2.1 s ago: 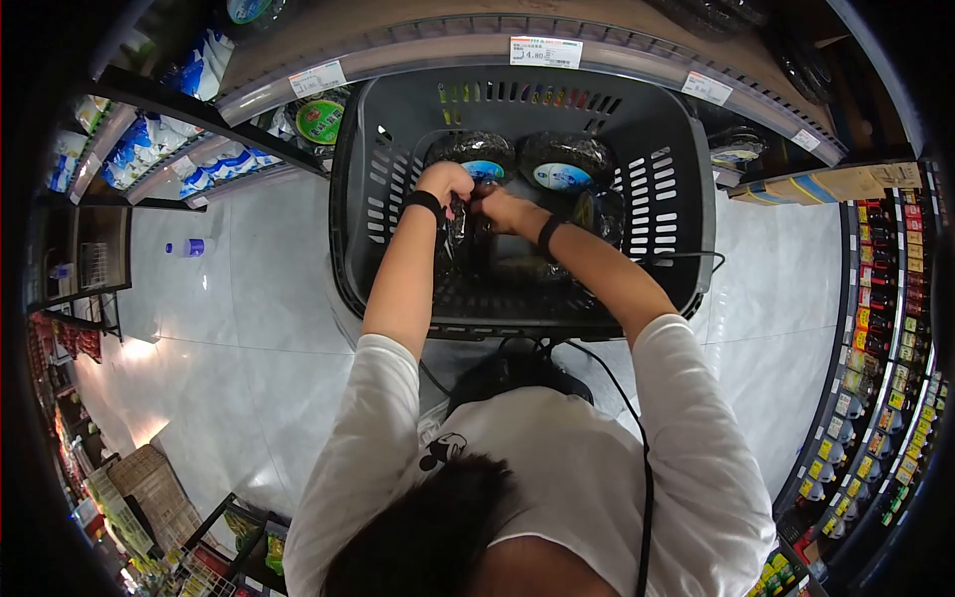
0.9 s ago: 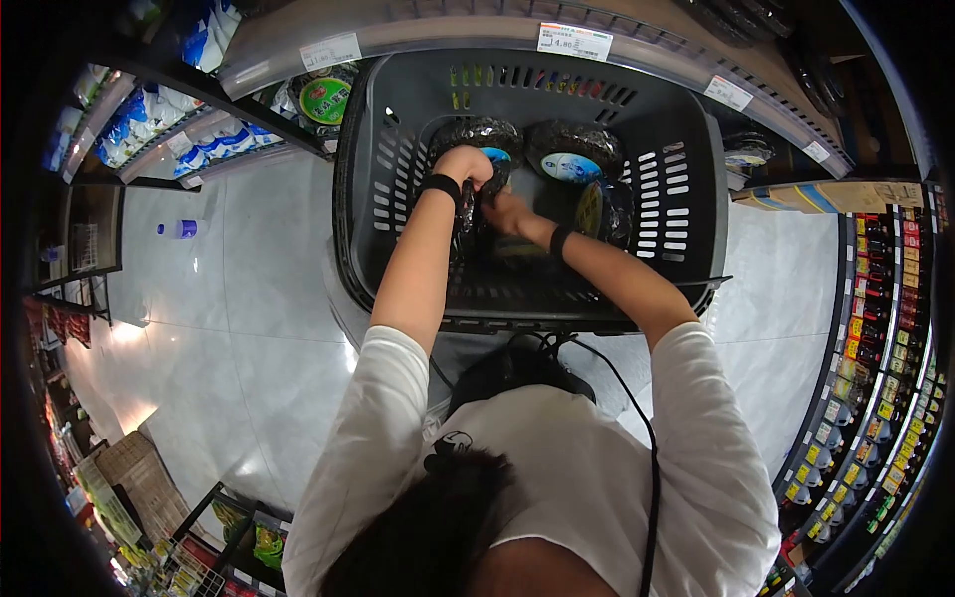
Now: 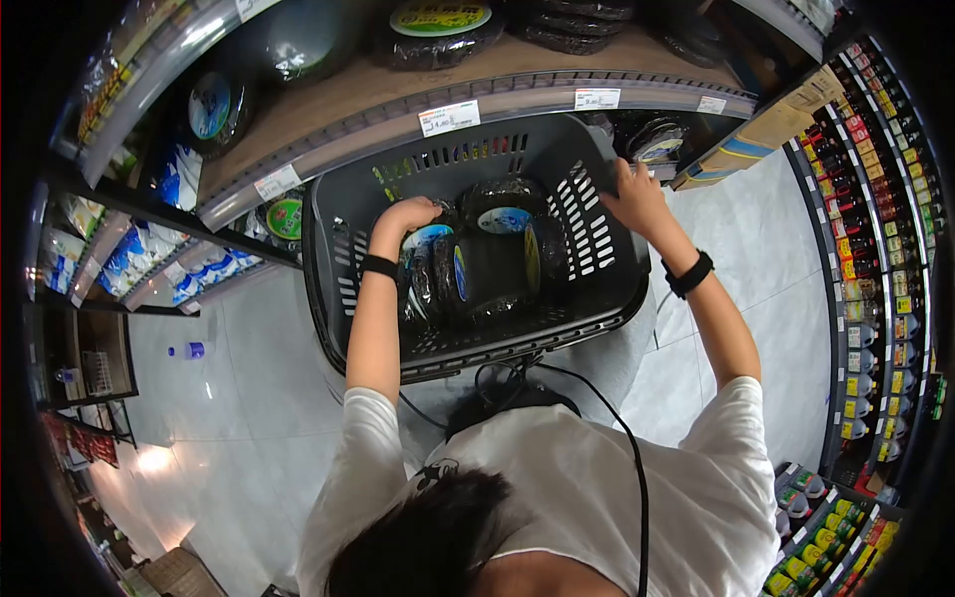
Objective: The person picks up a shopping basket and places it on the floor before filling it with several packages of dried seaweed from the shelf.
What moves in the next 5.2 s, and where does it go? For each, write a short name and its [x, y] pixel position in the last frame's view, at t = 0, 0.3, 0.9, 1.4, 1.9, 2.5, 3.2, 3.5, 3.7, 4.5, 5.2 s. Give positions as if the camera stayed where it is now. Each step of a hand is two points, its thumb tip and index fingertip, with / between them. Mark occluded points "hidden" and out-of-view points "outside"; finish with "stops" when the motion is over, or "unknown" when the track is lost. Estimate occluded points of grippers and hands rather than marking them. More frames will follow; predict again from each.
dark gray plastic shopping basket: [477, 246] [486, 243] [578, 228] [650, 206] [662, 204] [651, 212] stops
round seaweed pack with lime green label: hidden hidden [385, 178] [385, 178] [385, 178] [380, 181] [375, 181] [377, 180] [382, 180] [381, 196] [406, 216]
left hand: [449, 212]/[432, 211] [402, 187]/[390, 171] [446, 258]/[448, 251] [563, 225]/[541, 223] [566, 226]/[558, 228] [372, 188]/[380, 187] [355, 199]/[356, 197] [362, 198]/[366, 198] [368, 198]/[371, 196] [363, 212]/[359, 189] [401, 187]/[405, 165]
right hand: [604, 195]/[618, 157] [620, 225]/[642, 178] [698, 201]/[712, 160] [639, 268]/[641, 253] [643, 270]/[648, 261] [386, 233]/[388, 224] [399, 162]/[404, 138] [407, 170]/[409, 138] [410, 175]/[412, 160] [426, 210]/[444, 174] [487, 256]/[491, 220]

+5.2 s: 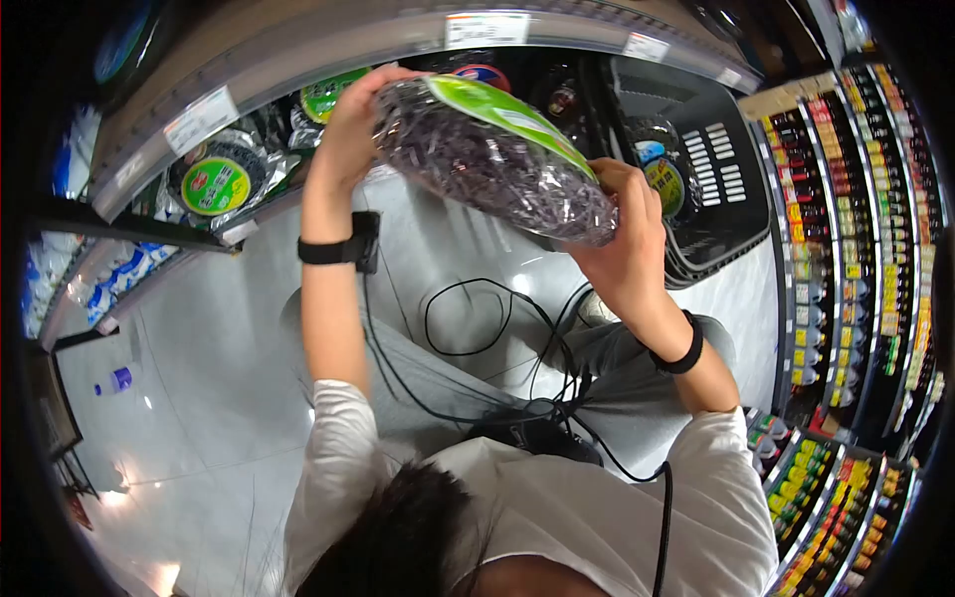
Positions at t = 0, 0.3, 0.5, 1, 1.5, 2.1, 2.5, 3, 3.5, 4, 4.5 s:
round seaweed pack with lime green label: [495, 158] [632, 119] [786, 108] [756, 140] [697, 176] [647, 186] [637, 185] [646, 190] stops
left hand: [417, 116]/[429, 83] [443, 87]/[432, 25] [678, 20]/outside [724, 94]/[721, 75] [662, 146]/[656, 149] [664, 167]/[645, 161] [637, 163]/[644, 162] [756, 137]/[743, 126] [461, 116]/[458, 115] [472, 140]/[472, 138] [537, 97]/[533, 96]
right hand: [568, 228]/[597, 179] [700, 183]/[740, 148] [796, 171]/[826, 157] [775, 173]/[790, 171] [730, 185]/[725, 179] [660, 177]/[659, 171] [639, 187]/[638, 174] [653, 135]/[652, 131] [608, 179]/[622, 130] [617, 184]/[618, 131] [628, 190]/[634, 153]

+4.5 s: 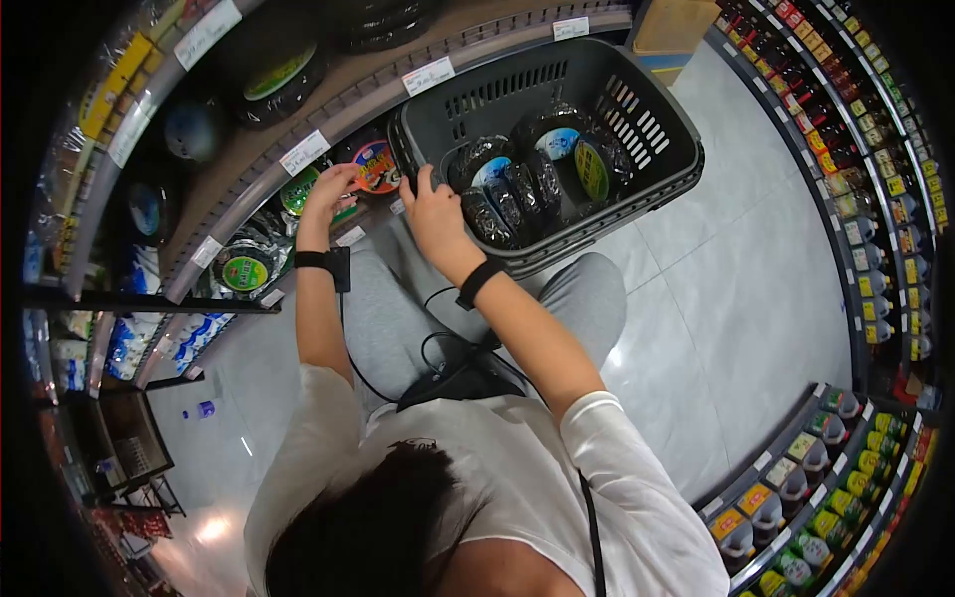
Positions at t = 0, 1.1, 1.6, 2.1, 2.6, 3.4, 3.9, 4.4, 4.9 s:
round seaweed pack with orange label: [376, 167] [376, 167] [377, 165] [377, 176] [360, 178] [344, 195] [524, 72] [615, 132] [616, 137]
left hand: [354, 172]/[359, 170] [336, 155]/[342, 153] [323, 165]/[315, 168] [342, 162]/[332, 158] [354, 194]/[331, 182] [320, 215]/[320, 181] [502, 49]/[540, 20] [586, 115]/[599, 91] [591, 116]/[592, 95]
right hand: [421, 207]/[411, 178] [421, 185]/[418, 159] [333, 172]/[351, 160] [377, 151]/[372, 139] [373, 163]/[372, 149] [381, 186]/[376, 176] [549, 116]/[573, 101] [611, 150]/[630, 140] [601, 153]/[623, 145]

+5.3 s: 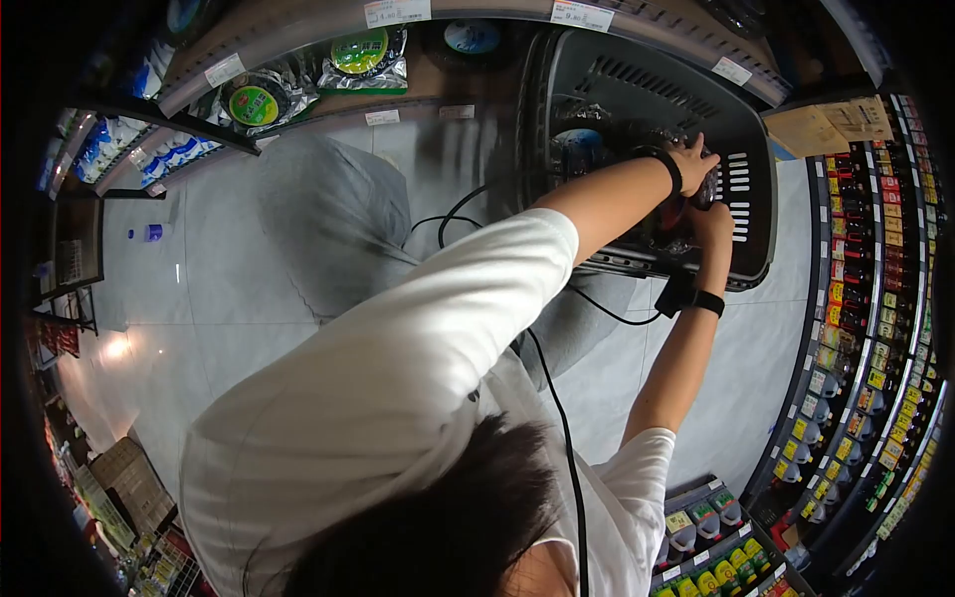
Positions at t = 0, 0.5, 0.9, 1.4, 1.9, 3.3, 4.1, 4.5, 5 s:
round seaweed pack with orange label: [692, 197] [679, 199] [676, 188] [675, 197] [677, 185] [662, 155] [395, 54] [442, 51] [452, 49]
left hand: [688, 188]/[715, 160] [682, 178]/[699, 152] [670, 169]/[681, 142] [653, 159]/[679, 157] [663, 154]/[689, 150] [614, 154]/[635, 107] [348, 96]/[367, 56] [409, 73]/[418, 54] [418, 43]/[414, 47]
right hand: [685, 200]/[704, 213] [686, 204]/[693, 209] [687, 191]/[696, 195] [692, 208]/[700, 213] [685, 195]/[690, 207] [717, 224]/[727, 184] [444, 121]/[459, 95] [477, 89]/[501, 78] [464, 75]/[504, 77]

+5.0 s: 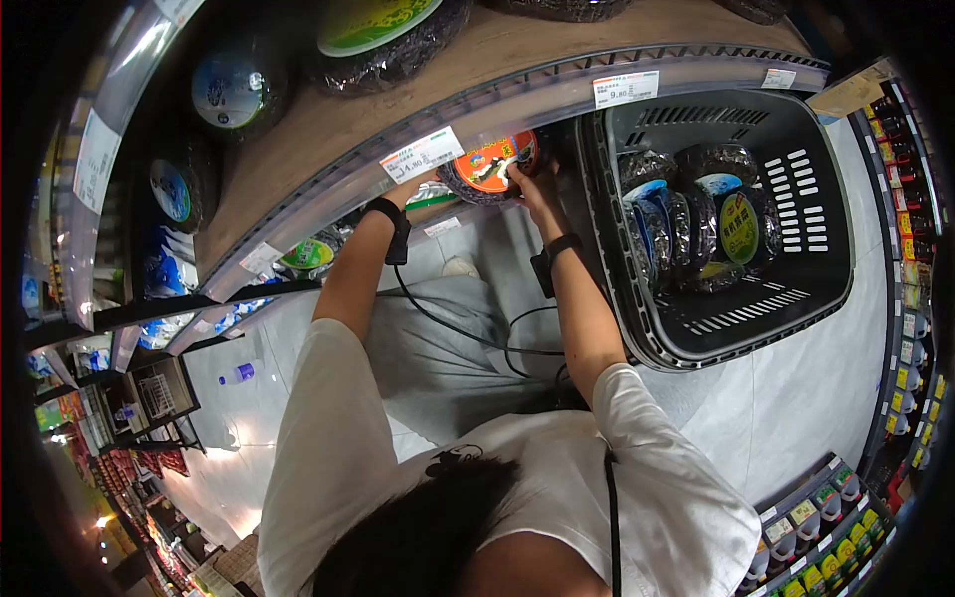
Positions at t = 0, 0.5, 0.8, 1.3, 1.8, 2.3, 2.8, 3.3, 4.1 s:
round seaweed pack with blue-green label: hidden hidden hidden outside outside outside outside [826, 68] [762, 241]
left hand: [449, 155]/[445, 155] [463, 174]/[447, 164] [461, 188]/[441, 168] [559, 179]/[564, 163] [686, 228]/[699, 191] outside [566, 9]/outside [789, 109]/[770, 78] [780, 190]/[778, 189]
right hand: [509, 167]/[548, 152] [529, 178]/[547, 156] [525, 188]/[551, 167] [498, 260]/[529, 196] [604, 336]/[635, 282] outside outside/[692, 1] [847, 120]/[840, 102] [778, 206]/[781, 205]

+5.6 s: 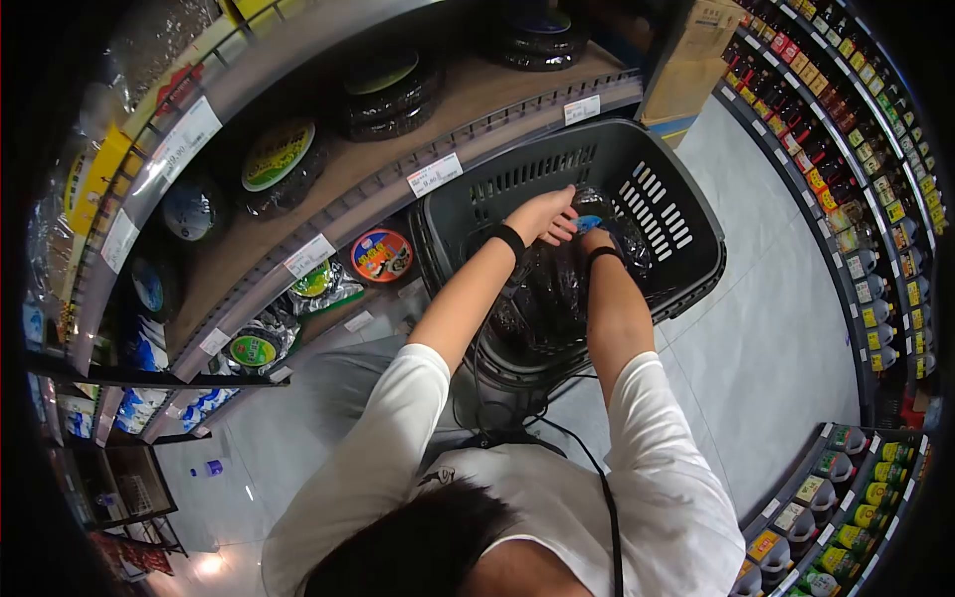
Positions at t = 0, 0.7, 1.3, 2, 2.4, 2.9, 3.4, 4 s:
round seaweed pack with blue-green label: [388, 82] [388, 82] [394, 83] [385, 93] [552, 74] [635, 162] [625, 234] [597, 255]
left hand: [572, 188]/[574, 220] [402, 97]/[392, 94] [372, 118]/[344, 112] [374, 141]/[311, 126] [509, 138]/[465, 102] [609, 169]/[578, 168] [621, 186]/[614, 180] [606, 217]/[600, 229]
right hand: [580, 231]/[585, 230] [535, 123]/[536, 118] [435, 99]/[460, 74] [436, 111]/[458, 88] [605, 91]/[610, 78] [662, 181]/[685, 169] [635, 210]/[644, 205] [602, 219]/[610, 227]

